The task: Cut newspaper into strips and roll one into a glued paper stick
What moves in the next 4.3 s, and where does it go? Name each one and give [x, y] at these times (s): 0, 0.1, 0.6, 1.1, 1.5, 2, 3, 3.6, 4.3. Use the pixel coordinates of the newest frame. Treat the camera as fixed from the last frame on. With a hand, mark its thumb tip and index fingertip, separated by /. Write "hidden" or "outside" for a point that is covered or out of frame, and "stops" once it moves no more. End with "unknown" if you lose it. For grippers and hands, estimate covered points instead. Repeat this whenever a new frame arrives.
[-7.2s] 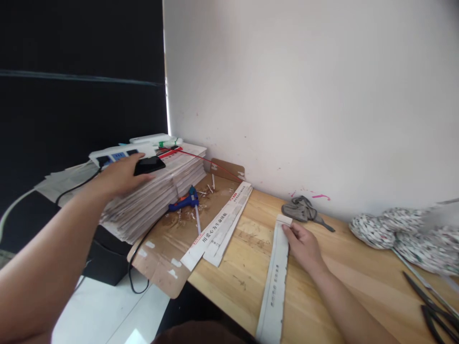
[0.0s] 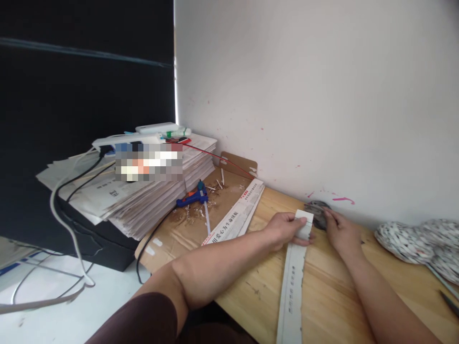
long newspaper strip: [293, 271] [293, 273] [292, 286] [292, 286] [291, 285] [295, 286] [297, 286] [299, 286] [296, 285]
left hand: [306, 219]/[311, 225] [306, 219]/[311, 224] [315, 231]/[316, 234] [327, 243]/[319, 245] [325, 244]/[314, 247] [330, 246]/[319, 249] [331, 247]/[320, 251] [331, 244]/[323, 249] [330, 248]/[320, 251]
right hand: [326, 213]/[320, 209] [330, 212]/[325, 204] [330, 235]/[317, 227] [324, 241]/[312, 241] [319, 244]/[310, 239] [325, 245]/[314, 245] [327, 243]/[317, 246] [332, 244]/[321, 246] [325, 244]/[320, 246]

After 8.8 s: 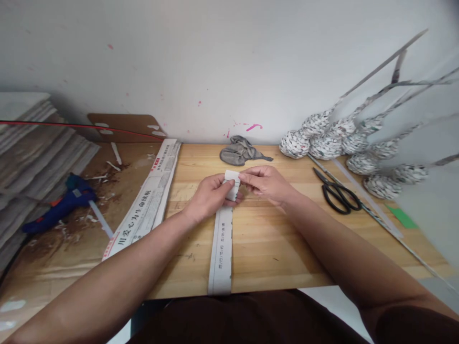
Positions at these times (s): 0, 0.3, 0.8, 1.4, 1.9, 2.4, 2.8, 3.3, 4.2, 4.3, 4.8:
left hand: [239, 180]/[241, 184] [241, 183]/[242, 188] [240, 182]/[243, 186] [242, 184]/[243, 189] [241, 183]/[243, 187] [240, 182]/[244, 183] [240, 183]/[243, 184] [244, 189]/[246, 188] [243, 182]/[243, 187] [244, 184]/[242, 187] [247, 187]/[245, 196]
right hand: [238, 176]/[237, 178] [238, 176]/[237, 180] [238, 174]/[240, 181] [235, 173]/[246, 181] [237, 178]/[237, 181] [241, 176]/[239, 180] [237, 176]/[242, 180] [236, 174]/[246, 180] [236, 178]/[236, 182] [237, 177]/[237, 181] [234, 173]/[244, 182]

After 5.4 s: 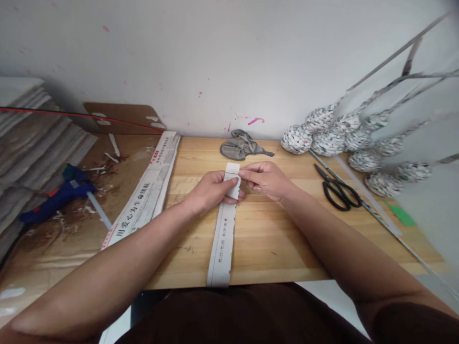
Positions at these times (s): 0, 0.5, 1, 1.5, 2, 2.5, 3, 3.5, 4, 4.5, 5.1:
left hand: [241, 179]/[243, 184] [242, 180]/[243, 186] [241, 177]/[245, 185] [241, 178]/[244, 186] [245, 183]/[245, 185] [243, 180]/[243, 182] [243, 183]/[245, 185] [240, 180]/[244, 182] [237, 175]/[238, 178] [237, 174]/[237, 177] [240, 173]/[243, 179]
right hand: [237, 173]/[236, 177] [237, 172]/[238, 178] [238, 170]/[241, 180] [234, 171]/[239, 176] [234, 170]/[243, 175] [241, 159]/[245, 173] [238, 169]/[244, 178] [238, 177]/[240, 180] [242, 162]/[242, 167] [234, 152]/[233, 154] [240, 174]/[235, 175]

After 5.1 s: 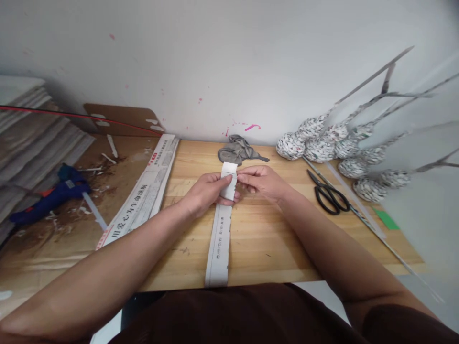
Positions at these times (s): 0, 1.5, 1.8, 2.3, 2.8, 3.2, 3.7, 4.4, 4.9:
long newspaper strip: [222, 223] [222, 223] [222, 223] [214, 222] stops
left hand: [236, 176]/[239, 183] [237, 179]/[242, 186] [239, 187]/[242, 188] [243, 184]/[238, 187] [244, 186]/[238, 188] [236, 173]/[238, 186] [235, 174]/[238, 187] [236, 177]/[238, 189] [238, 181]/[237, 192]
right hand: [236, 177]/[231, 178] [234, 174]/[236, 179] [232, 175]/[238, 180] [230, 176]/[239, 182] [235, 173]/[233, 175] [238, 173]/[234, 175] [238, 175]/[234, 176] [236, 175]/[238, 180] [233, 178]/[244, 182]

